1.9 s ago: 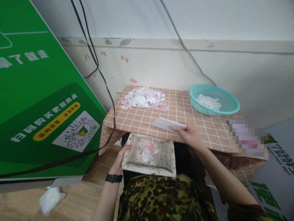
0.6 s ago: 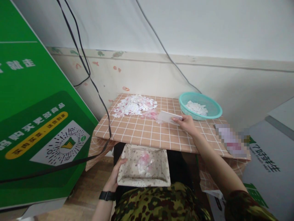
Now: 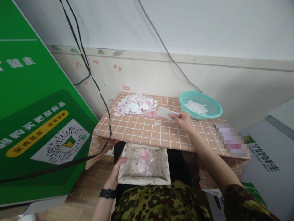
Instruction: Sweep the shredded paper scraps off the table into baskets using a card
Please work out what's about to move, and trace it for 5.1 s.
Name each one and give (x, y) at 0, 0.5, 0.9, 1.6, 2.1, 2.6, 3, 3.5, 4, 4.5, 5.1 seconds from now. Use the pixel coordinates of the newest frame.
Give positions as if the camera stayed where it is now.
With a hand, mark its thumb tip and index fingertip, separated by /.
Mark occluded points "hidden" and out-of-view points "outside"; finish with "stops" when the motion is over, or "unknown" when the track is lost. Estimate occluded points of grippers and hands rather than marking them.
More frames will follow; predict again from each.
white card: (167, 114) (168, 121) (167, 126) (167, 137) (167, 125) (165, 131) (165, 140) (161, 124) (165, 141) (170, 116) (171, 117)
right hand: (171, 115)/(172, 119) (172, 122)/(172, 123) (174, 128)/(173, 128) (171, 140)/(167, 138) (172, 128)/(171, 130) (169, 134)/(167, 132) (170, 142)/(168, 141) (165, 127)/(162, 125) (170, 141)/(167, 140) (174, 117)/(173, 117) (175, 119)/(174, 120)

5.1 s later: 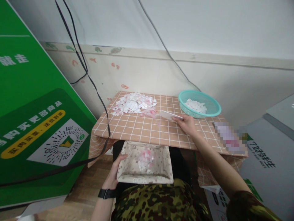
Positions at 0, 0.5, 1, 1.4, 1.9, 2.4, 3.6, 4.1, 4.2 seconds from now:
white card: (170, 116) (164, 120) (163, 127) (159, 140) (166, 117) (164, 117) (164, 121) (164, 130) (163, 135)
right hand: (174, 118)/(174, 119) (169, 122)/(167, 122) (167, 129)/(164, 127) (164, 141)/(160, 138) (170, 118)/(170, 120) (168, 119)/(168, 121) (168, 123)/(167, 123) (168, 133)/(165, 132) (167, 137)/(164, 135)

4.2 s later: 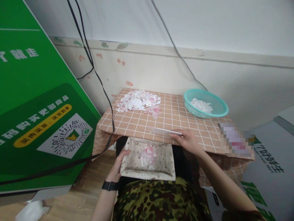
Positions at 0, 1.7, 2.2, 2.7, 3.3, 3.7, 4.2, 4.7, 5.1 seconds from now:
white card: (167, 133) hidden hidden (163, 121) (159, 133) (165, 116) (164, 121) stops

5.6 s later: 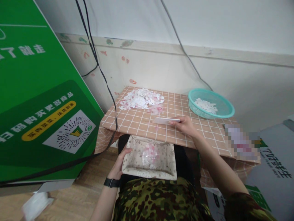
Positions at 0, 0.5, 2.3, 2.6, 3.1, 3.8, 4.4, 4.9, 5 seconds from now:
white card: (166, 121) (171, 134) (172, 110) (174, 109) (179, 114) (174, 120) (173, 121) (172, 117) (172, 118)
right hand: (170, 123)/(169, 123) (175, 138)/(171, 136) (176, 111)/(178, 114) (178, 110)/(178, 112) (182, 116)/(181, 116) (179, 122)/(178, 123) (177, 124)/(176, 125) (176, 119)/(175, 121) (176, 119)/(176, 120)

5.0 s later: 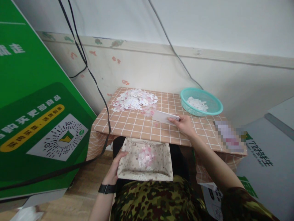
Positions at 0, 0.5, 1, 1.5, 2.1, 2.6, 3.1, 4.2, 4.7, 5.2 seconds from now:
white card: (165, 118) (169, 121) (167, 122) (166, 123) (165, 133) (170, 121) (167, 117) (159, 110) (158, 112) (161, 114)
left hand: (128, 152)/(131, 148) (128, 153)/(131, 147) (128, 153)/(131, 148) (128, 152)/(131, 147) (127, 152)/(131, 147) (127, 152)/(130, 147) (125, 152)/(130, 149) (130, 153)/(133, 147) (132, 152)/(136, 149) (132, 152)/(137, 150)
right hand: (169, 119)/(169, 120) (172, 122)/(171, 123) (171, 124)/(171, 124) (169, 125)/(167, 125) (170, 138)/(166, 135) (174, 123)/(173, 123) (170, 118)/(170, 118) (162, 110)/(165, 112) (163, 112)/(167, 115) (165, 113)/(166, 115)

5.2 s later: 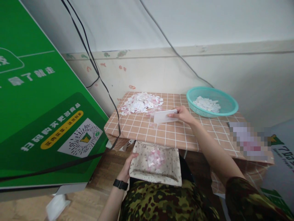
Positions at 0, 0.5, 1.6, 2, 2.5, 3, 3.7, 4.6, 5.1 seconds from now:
white card: (165, 117) (171, 125) (164, 139) (163, 121) (162, 122) (161, 122) (166, 123) (166, 136) (161, 135)
beige floral fabric basket: (156, 164) (156, 162) (153, 161) (153, 160) (152, 161) (152, 160) (152, 160) (150, 159) (149, 160)
left hand: (138, 154)/(143, 152) (138, 155)/(143, 152) (135, 153)/(138, 147) (135, 153)/(138, 147) (135, 154)/(138, 148) (135, 153)/(137, 147) (135, 154)/(138, 148) (133, 154)/(137, 148) (131, 153)/(135, 149)
right hand: (168, 115)/(171, 117) (174, 128)/(173, 129) (168, 142)/(164, 140) (168, 122)/(168, 121) (166, 123)/(167, 124) (165, 122)/(166, 123) (169, 123)/(170, 123) (171, 139)/(169, 138) (164, 138)/(162, 136)

